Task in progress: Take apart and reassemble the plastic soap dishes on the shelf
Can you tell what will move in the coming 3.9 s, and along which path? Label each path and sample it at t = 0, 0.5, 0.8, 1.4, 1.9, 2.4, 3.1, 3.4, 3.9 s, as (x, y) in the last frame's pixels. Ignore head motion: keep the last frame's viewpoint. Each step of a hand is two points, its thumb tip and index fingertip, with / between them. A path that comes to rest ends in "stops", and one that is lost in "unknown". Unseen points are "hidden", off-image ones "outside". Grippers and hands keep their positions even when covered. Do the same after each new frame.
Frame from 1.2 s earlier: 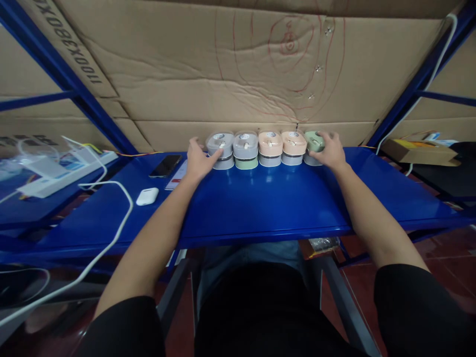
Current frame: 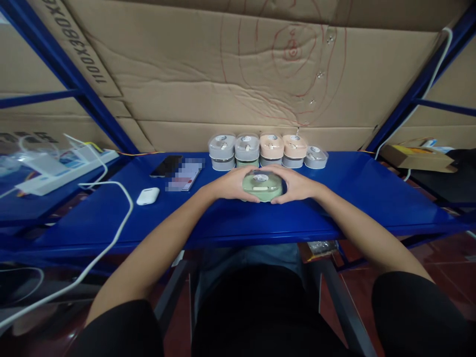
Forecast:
green soap dish tray: (263, 188) (266, 188) (269, 190) (267, 171) (297, 180) (298, 186) stops
clear soap dish lid: (263, 180) (244, 173) (229, 182) (235, 178) (212, 181) (212, 181) (212, 181) (225, 178) (220, 174)
cream soap dish base: hidden (265, 201) (265, 199) (265, 199) (261, 192) (259, 193) (258, 184) (252, 187) (252, 187)
left hand: (260, 203)/(263, 174) (245, 188)/(245, 167) (224, 195)/(226, 175) (249, 190)/(248, 170) (255, 207)/(259, 192) (255, 207)/(257, 186) (256, 196)/(256, 177) (237, 196)/(236, 169) (225, 186)/(220, 164)
right hand: (271, 205)/(255, 173) (275, 205)/(262, 168) (276, 209)/(267, 189) (271, 188)/(267, 177) (295, 197)/(286, 169) (309, 158)/(322, 148) (310, 163)/(326, 153) (303, 157)/(308, 155) (296, 197)/(284, 172)

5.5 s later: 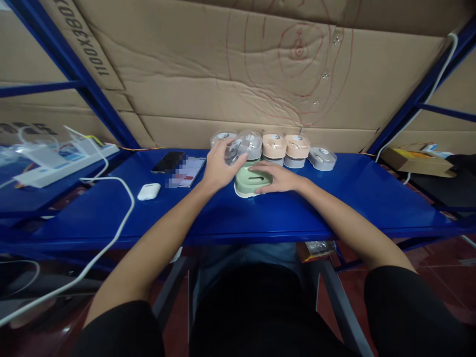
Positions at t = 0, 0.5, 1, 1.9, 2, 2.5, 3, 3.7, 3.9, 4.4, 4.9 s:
green soap dish tray: (254, 179) (251, 183) (252, 185) (263, 186) (261, 186) (255, 187) (258, 185) (240, 176) stops
clear soap dish lid: (238, 149) (240, 151) (249, 162) (262, 179) (261, 179) (255, 180) (257, 178) (238, 169) (240, 170) (232, 170) (232, 170)
cream soap dish base: (250, 194) (248, 197) (249, 197) (262, 196) (262, 196) (253, 198) (257, 195) hidden hidden hidden hidden
gray soap dish tray: (322, 161) (322, 161) (322, 161) (322, 161) (322, 161) (322, 161) (322, 161) (329, 171) (322, 180) (276, 195) (279, 193)
clear soap dish lid: (323, 154) (323, 154) (323, 154) (323, 154) (323, 154) (323, 154) (323, 154) (329, 164) (323, 173) (291, 174) (301, 174)
left hand: (245, 155)/(237, 140) (247, 157)/(238, 142) (254, 171)/(248, 155) (259, 197)/(264, 172) (259, 199)/(264, 171) (257, 197)/(262, 173) (258, 196)/(262, 172) (237, 188)/(243, 163) (253, 186)/(255, 167) (270, 212)/(275, 171) (270, 202)/(275, 197)
right hand: (255, 195)/(244, 171) (253, 199)/(242, 170) (262, 203)/(249, 166) (271, 198)/(260, 167) (272, 196)/(261, 169) (268, 198)/(259, 170) (271, 184)/(270, 170) (317, 169)/(330, 167) (317, 186)/(323, 177) (300, 193)/(282, 174) (304, 190)/(298, 171)

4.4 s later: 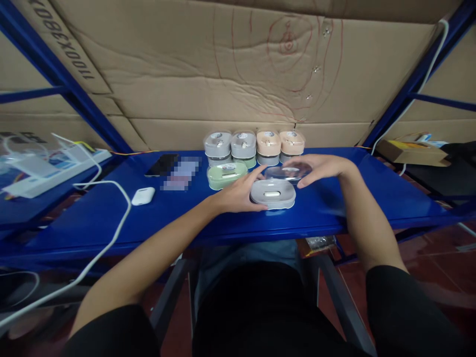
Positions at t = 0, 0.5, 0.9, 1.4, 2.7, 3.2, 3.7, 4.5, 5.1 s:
gray soap dish tray: (272, 193) (275, 191) (238, 152) (238, 151) (275, 191) stops
clear soap dish lid: (286, 172) (297, 170) (297, 171) (297, 172) (296, 157) (292, 160) (292, 161) (279, 182) (274, 186)
left hand: (267, 210)/(270, 169) (267, 201)/(271, 195) (239, 164)/(235, 160) (239, 168)/(234, 161) (270, 208)/(274, 186) (270, 206)/(275, 182) (270, 211)/(276, 185) (272, 215)/(265, 169) (272, 212)/(266, 176)
right hand: (296, 190)/(278, 172) (301, 186)/(294, 168) (295, 184)/(295, 169) (296, 184)/(294, 168) (289, 171)/(289, 151) (284, 176)/(284, 155) (285, 176)/(284, 155) (284, 196)/(271, 168) (277, 207)/(265, 179)

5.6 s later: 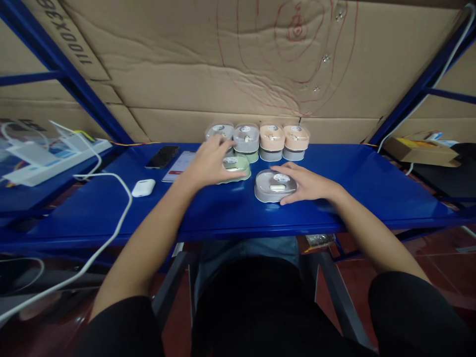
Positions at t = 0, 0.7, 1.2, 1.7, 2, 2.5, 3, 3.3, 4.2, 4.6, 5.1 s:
green soap dish tray: (233, 169) (243, 181) (250, 182) (255, 179) (256, 179) (261, 181) (288, 184) (336, 124) (318, 140) (321, 138) (321, 138)
clear soap dish lid: (233, 162) (243, 175) (250, 175) (255, 172) (256, 172) (261, 174) (289, 177) (340, 118) (319, 131) stops
gray soap dish tray: (275, 188) (281, 182) (294, 178) (328, 158) (319, 152) stops
clear soap dish lid: (276, 180) (282, 175) (294, 171) (328, 151) (319, 146) (317, 145) (317, 144) (317, 144) hidden hidden hidden
cream soap dish base: (272, 201) (279, 193) (291, 189) hidden hidden hidden hidden hidden hidden hidden hidden
left hand: (246, 179)/(240, 151) (237, 197)/(243, 166) (245, 198)/(250, 164) (254, 195)/(252, 161) (254, 195)/(251, 162) (254, 201)/(257, 162) (255, 189)/(255, 163) (255, 190)/(255, 165) (255, 191)/(256, 170) stops
right hand: (281, 207)/(267, 168) (286, 197)/(276, 162) (300, 193)/(287, 163) (313, 161)/(338, 149) (308, 162)/(330, 143) (312, 154)/(324, 145) (286, 203)/(279, 172) (324, 138)/(341, 121) (313, 128)/(326, 123) (291, 155)/(290, 133) (293, 150)/(290, 129)

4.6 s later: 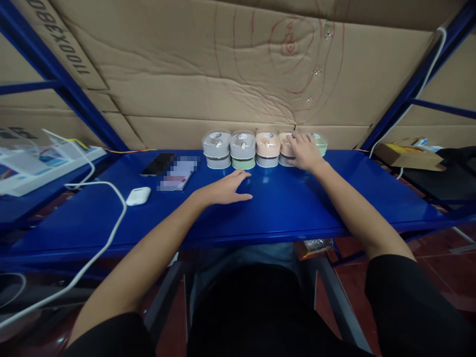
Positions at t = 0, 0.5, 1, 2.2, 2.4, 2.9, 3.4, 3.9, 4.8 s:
peach soap dish tray: (289, 147) (288, 145) (293, 128) (258, 188) (257, 187) (253, 180) (246, 174) (238, 169) (259, 191)
clear soap dish lid: (288, 137) (288, 137) (295, 120) (269, 169) (282, 169) (284, 171) (288, 181) (284, 179) (286, 172)
right hand: (287, 161)/(286, 139) (289, 156)/(286, 136) (295, 143)/(297, 115) (267, 184)/(265, 166) (277, 176)/(278, 169) (278, 181)/(279, 172) (281, 178)/(282, 169) (282, 191)/(276, 171) (282, 186)/(279, 165)

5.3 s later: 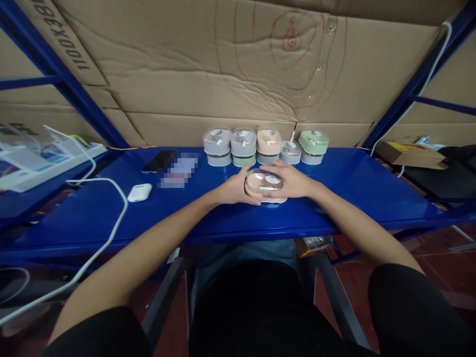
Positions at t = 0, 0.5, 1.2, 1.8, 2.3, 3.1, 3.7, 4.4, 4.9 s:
peach soap dish tray: (266, 187) (265, 188) (259, 186) (292, 180) (293, 162) (291, 154) stops
clear soap dish lid: (266, 180) (266, 180) (260, 178) (293, 171) (295, 154) (291, 147) stops
gray soap dish tray: (291, 155) (291, 155) (299, 183) (333, 198) (331, 199) (273, 193) (257, 186) (237, 171) (255, 185)
clear soap dish lid: (291, 147) (291, 147) (298, 176) (333, 189) (331, 191) (268, 185) (286, 170) (285, 175) (284, 175)
cream soap dish base: hidden hidden hidden hidden hidden (281, 203) (260, 197) stops
left hand: (262, 205)/(256, 164) (261, 201)/(259, 169) (254, 203)/(263, 170) (291, 194)/(290, 169) (298, 169)/(298, 156) (268, 204)/(270, 164) (255, 201)/(259, 189) (241, 177)/(230, 180) (254, 200)/(248, 184)
right hand: (263, 197)/(256, 170) (271, 168)/(265, 162) (282, 163)/(293, 153) (314, 183)/(330, 172) (318, 198)/(333, 179) (269, 205)/(258, 174) (280, 182)/(280, 164) (280, 191)/(279, 168) (280, 191)/(280, 169)

